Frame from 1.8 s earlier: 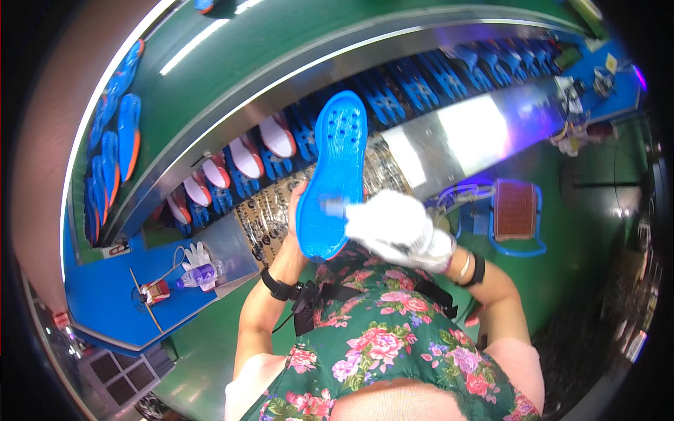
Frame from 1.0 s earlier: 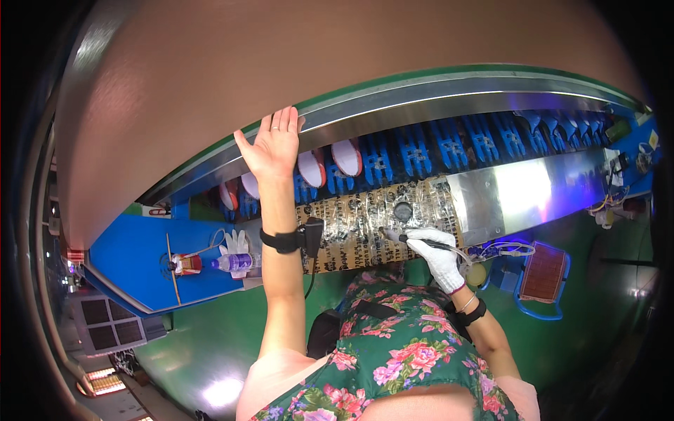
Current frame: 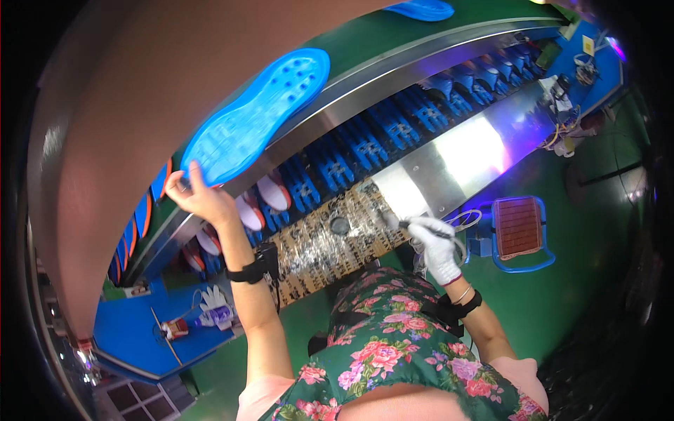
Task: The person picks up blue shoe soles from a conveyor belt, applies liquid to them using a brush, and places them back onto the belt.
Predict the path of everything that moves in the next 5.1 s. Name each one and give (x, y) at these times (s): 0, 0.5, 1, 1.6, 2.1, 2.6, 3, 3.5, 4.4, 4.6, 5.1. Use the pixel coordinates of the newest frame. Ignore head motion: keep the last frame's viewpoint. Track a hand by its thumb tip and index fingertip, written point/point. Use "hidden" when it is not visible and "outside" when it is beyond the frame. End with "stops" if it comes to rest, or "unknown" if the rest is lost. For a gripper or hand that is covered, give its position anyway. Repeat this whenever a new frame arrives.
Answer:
blue shoe sole with orange trim: (253, 118) (332, 263) (340, 242) (346, 231) (347, 235) (337, 223) (327, 229) (318, 220) (317, 211) (329, 211) (364, 222)
black-handled glue brush: (409, 225) (359, 221) (358, 219) (349, 195) (350, 206) (338, 259) (342, 270) (351, 266) (362, 270) (359, 281) (358, 294)
left hand: (195, 158)/(186, 169) (304, 200)/(317, 196) (294, 235)/(359, 227) (299, 237)/(339, 209) (308, 239)/(342, 210) (299, 235)/(335, 213) (286, 234)/(341, 210) (275, 236)/(346, 224) (260, 205)/(336, 192) (273, 193)/(348, 190) (324, 177)/(362, 189)
right hand: (413, 230)/(411, 222) (377, 224)/(369, 209) (365, 229)/(361, 215) (364, 226)/(350, 208) (358, 246)/(344, 228) (349, 276)/(336, 266) (358, 280)/(350, 273) (356, 289)/(348, 280) (372, 285)/(366, 277) (369, 299)/(358, 293) (373, 311)/(361, 304)

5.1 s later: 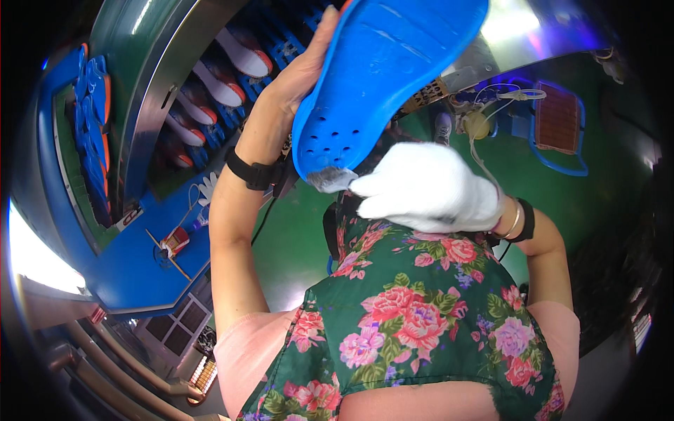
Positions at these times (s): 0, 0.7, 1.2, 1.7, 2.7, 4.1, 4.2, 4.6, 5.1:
blue shoe sole with orange trim: (374, 72) (389, 97) (380, 84) (386, 105) (384, 83) (386, 64) (386, 55) (374, 50) (339, 37)
black-handled glue brush: (363, 185) (381, 172) (386, 148) (427, 113) (432, 122) (406, 21) (398, 68) (399, 97) (410, 66)
left hand: (302, 12)/(368, 28) (390, 29)/(409, 64) (338, 18)/(394, 37) (335, 51)/(409, 84) (315, 74)/(376, 72) (357, 104)/(402, 73) (356, 103)/(403, 72) (340, 75)/(399, 52) (307, 61)/(370, 23)
right hand: (386, 213)/(368, 203) (404, 199)/(388, 194) (411, 170)/(405, 161) (453, 118)/(446, 109) (441, 158)/(428, 142) (436, 107)/(409, 68) (433, 121)/(411, 88) (430, 130)/(420, 98) (426, 123)/(418, 97)

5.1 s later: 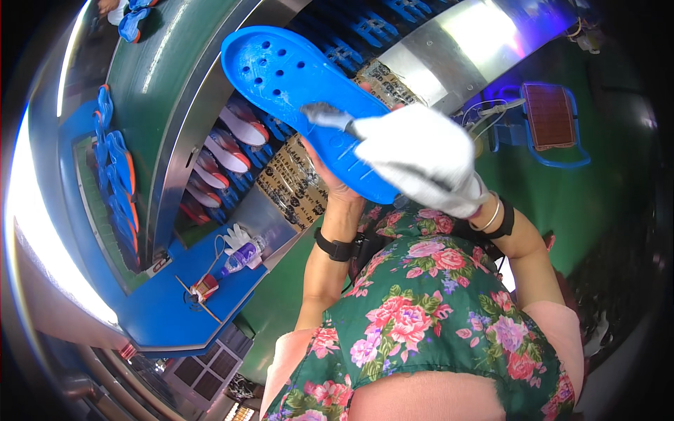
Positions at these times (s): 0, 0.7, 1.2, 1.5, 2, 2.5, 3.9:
blue shoe sole with orange trim: (316, 107) (306, 109) (312, 105) (326, 97) (365, 101) (373, 108) (348, 117)
black-handled glue brush: (358, 128) (370, 180) (378, 179) (379, 189) (377, 182) (380, 191) (368, 124)
left hand: (294, 133)/(340, 87) (273, 135)/(337, 79) (266, 129)/(342, 78) (267, 120)/(352, 75) (308, 89)/(370, 83) (320, 88)/(375, 96) (299, 121)/(348, 100)
right hand: (380, 168)/(367, 151) (384, 201)/(374, 195) (392, 208)/(380, 198) (394, 204)/(390, 195) (402, 204)/(391, 197) (402, 210)/(387, 208) (381, 140)/(367, 128)

